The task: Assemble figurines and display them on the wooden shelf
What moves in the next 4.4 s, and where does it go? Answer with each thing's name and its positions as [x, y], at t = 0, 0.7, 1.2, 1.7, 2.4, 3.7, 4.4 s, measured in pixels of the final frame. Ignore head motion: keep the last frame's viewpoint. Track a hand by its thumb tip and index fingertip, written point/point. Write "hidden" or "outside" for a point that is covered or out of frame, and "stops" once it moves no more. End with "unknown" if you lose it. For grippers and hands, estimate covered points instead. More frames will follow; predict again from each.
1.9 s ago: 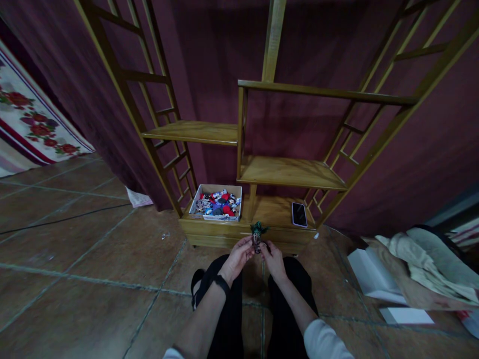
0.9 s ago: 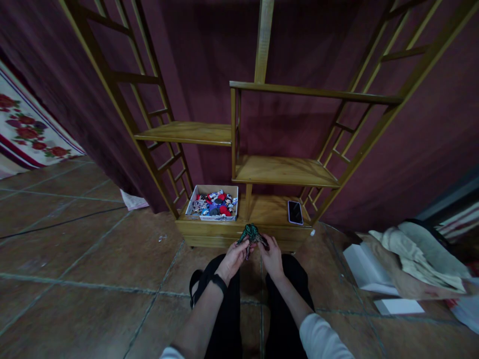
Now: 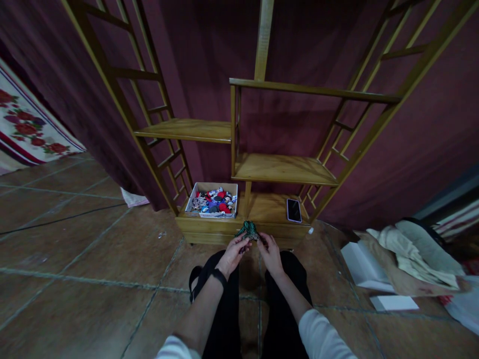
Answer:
right hand: [261, 242]/[259, 235] [257, 242]/[256, 236] [261, 237]/[261, 231] [262, 235]/[258, 230] [263, 239]/[261, 231] [256, 241]/[256, 235] [261, 236]/[265, 223]

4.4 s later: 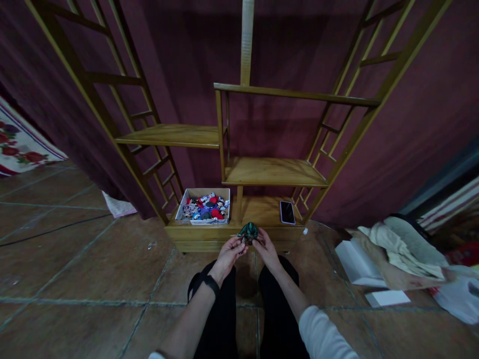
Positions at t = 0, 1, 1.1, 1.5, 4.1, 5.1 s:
green caped figurine: [249, 232] [254, 235] [257, 235] [260, 233] [255, 227] [253, 227]
left hand: [246, 246]/[244, 237] [253, 249]/[251, 242] [255, 250]/[254, 242] [255, 248]/[255, 236] [250, 240]/[249, 233] [249, 241]/[248, 233]
right hand: [255, 242]/[258, 228] [260, 241]/[262, 229] [262, 241]/[264, 229] [266, 240]/[269, 228] [272, 289]/[264, 272] [300, 279]/[298, 279]

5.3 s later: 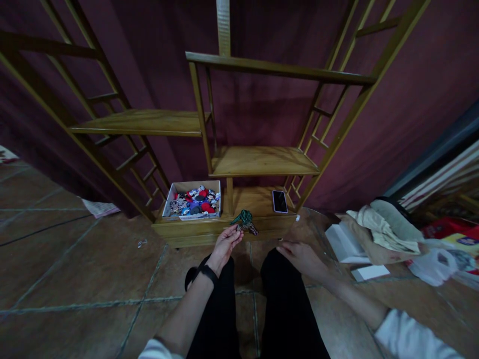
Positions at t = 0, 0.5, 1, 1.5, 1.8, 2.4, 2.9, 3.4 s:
green caped figurine: [244, 220] [249, 222] [253, 220] [263, 220] [260, 216] [250, 203] [285, 162] [342, 48]
left hand: [240, 234]/[239, 226] [244, 235]/[242, 230] [252, 234]/[247, 230] [262, 236]/[259, 232] [256, 229]/[254, 222] [253, 221]/[254, 210] [277, 185]/[265, 174] [332, 80]/[311, 68]
right hand: [281, 248]/[281, 254] [257, 236]/[256, 226] [260, 232]/[257, 225] [264, 230]/[261, 227] [267, 230]/[270, 224] [262, 234]/[261, 217] [299, 183]/[297, 173] [345, 90]/[346, 89]

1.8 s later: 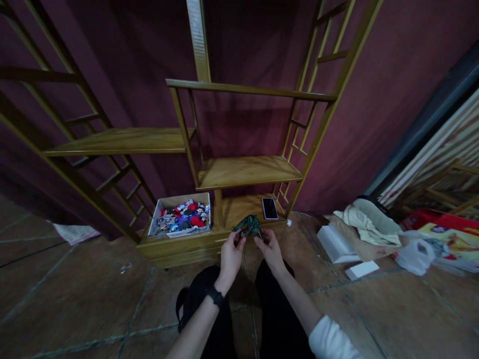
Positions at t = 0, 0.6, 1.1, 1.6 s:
green caped figurine: [249, 225] [236, 213] [263, 174] [296, 81]
left hand: [245, 239]/[243, 232] [241, 231]/[241, 220] [258, 195]/[246, 186] [289, 107]/[273, 96]
right hand: [257, 239]/[260, 232] [248, 244]/[247, 226] [278, 192]/[276, 182] [303, 112]/[306, 110]

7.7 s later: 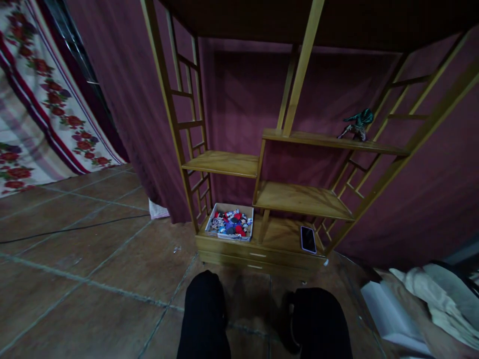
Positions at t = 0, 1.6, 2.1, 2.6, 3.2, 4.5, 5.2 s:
silver-white figurine: [216, 223] [216, 223] [219, 223] [216, 222] [247, 247] [272, 251] [274, 252]

